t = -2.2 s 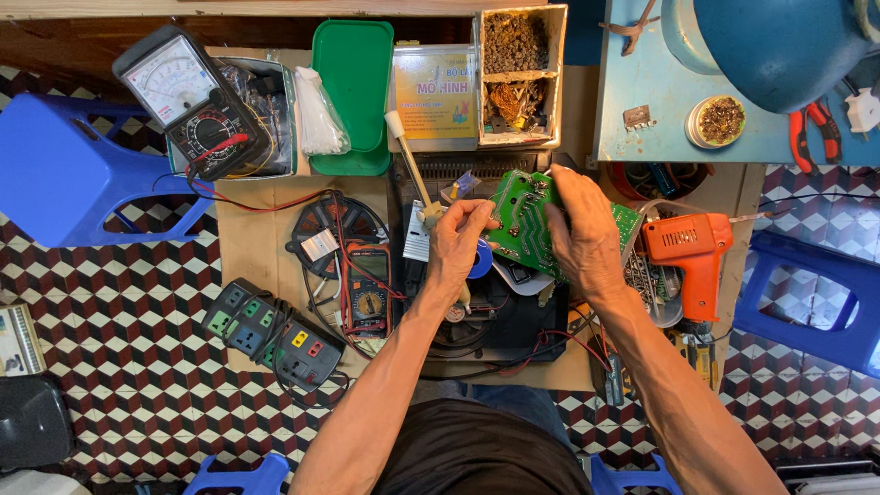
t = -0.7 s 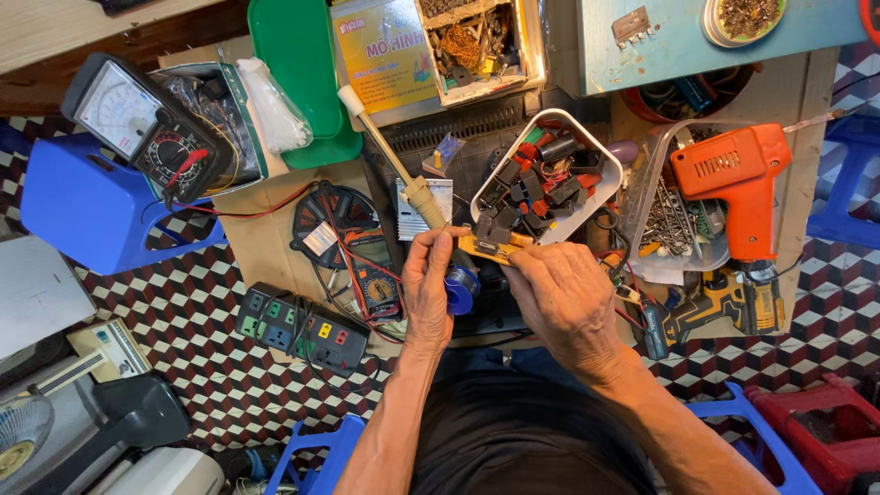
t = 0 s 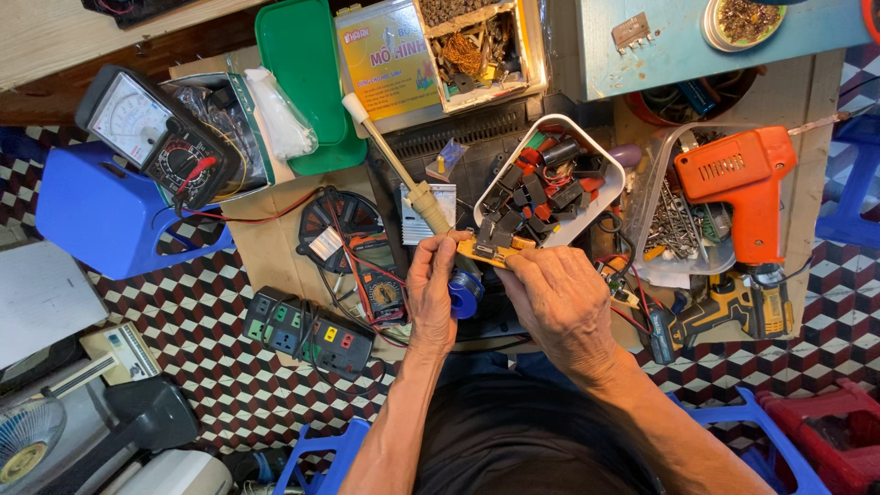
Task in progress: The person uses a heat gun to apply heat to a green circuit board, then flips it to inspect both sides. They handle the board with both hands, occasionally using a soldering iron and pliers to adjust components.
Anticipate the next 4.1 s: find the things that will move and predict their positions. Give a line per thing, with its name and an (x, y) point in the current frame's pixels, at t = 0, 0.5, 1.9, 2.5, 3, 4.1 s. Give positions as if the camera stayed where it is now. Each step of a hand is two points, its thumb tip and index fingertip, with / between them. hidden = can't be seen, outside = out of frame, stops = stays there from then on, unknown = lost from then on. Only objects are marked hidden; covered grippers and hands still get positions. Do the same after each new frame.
green circuit board: (498, 252) (497, 254) (528, 234) (548, 220) (564, 202) (598, 192)
blue solder wire spool: (462, 292) (462, 293) (468, 269) (451, 262) (486, 232) (518, 215)
left hand: (445, 245)/(455, 240) (445, 246)/(457, 242) (475, 208)/(482, 203) (462, 204)/(471, 199) (504, 172)/(509, 164) (534, 150)/(537, 145)
right hand: (501, 269)/(512, 257) (500, 271)/(511, 261) (531, 229)/(545, 209) (556, 176)/(570, 166) (571, 152)/(588, 131) (717, 205)/(768, 178)

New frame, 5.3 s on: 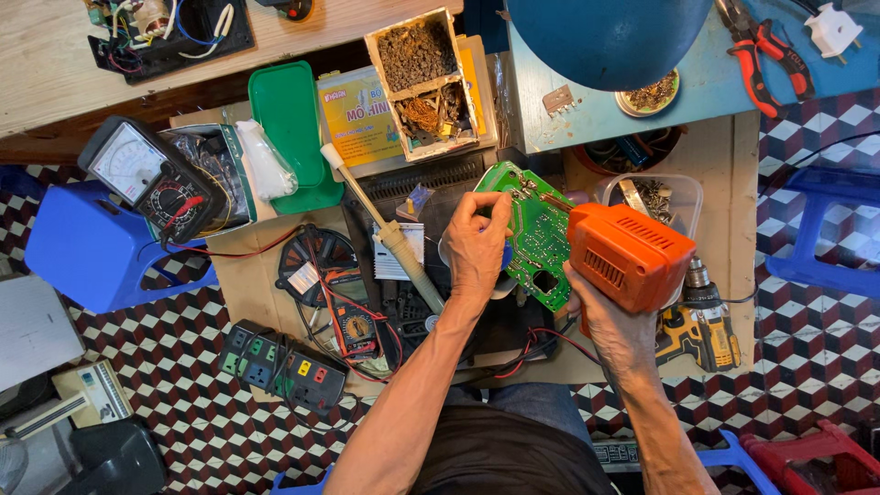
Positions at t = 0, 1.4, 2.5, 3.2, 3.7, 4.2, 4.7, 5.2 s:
orange soldering gun: (627, 256) (758, 193) (753, 210) (629, 258) (625, 253) stops
right hand: (568, 273)/(575, 265) (674, 192)/(675, 200) (662, 216)/(662, 215) (570, 276)/(577, 273) (565, 271)/(573, 260) (567, 268)/(577, 256) (565, 269)/(579, 250) (564, 270)/(583, 243)

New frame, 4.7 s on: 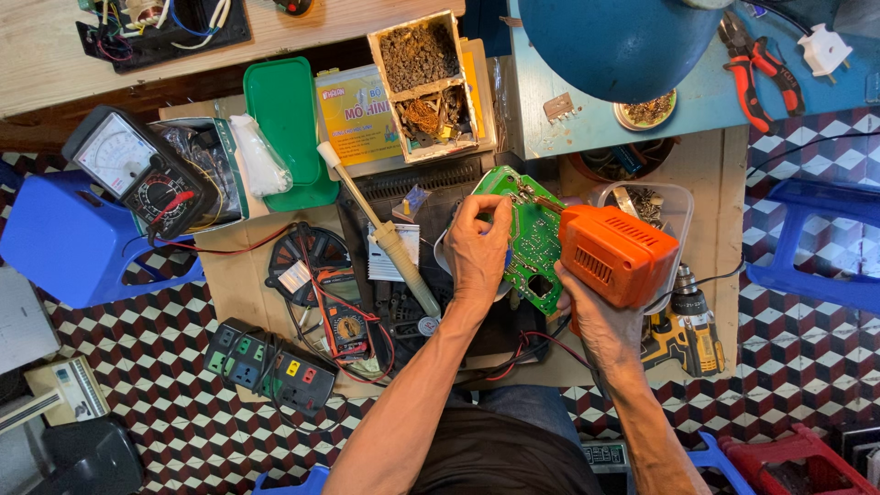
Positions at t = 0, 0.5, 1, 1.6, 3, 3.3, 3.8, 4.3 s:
orange soldering gun: (616, 254) (615, 254) (613, 254) (614, 253) (612, 255) (632, 266) (713, 327) (699, 378)
blue solder wire spool: (506, 260) (507, 261) hidden hidden hidden (493, 251) (398, 250) (415, 200)
left hand: (507, 204)/(500, 205) (509, 204)/(501, 207) (510, 204)/(501, 207) (510, 202)/(500, 204) (513, 197)/(506, 202) (491, 194)/(490, 198) (406, 229)/(395, 221) (426, 210)/(407, 180)
right hand: (557, 271)/(571, 252) (556, 271)/(575, 245) (555, 269)/(569, 253) (555, 270)/(566, 256) (554, 271)/(566, 258) (569, 277)/(574, 265) (638, 317)/(660, 300) (666, 387)/(695, 390)

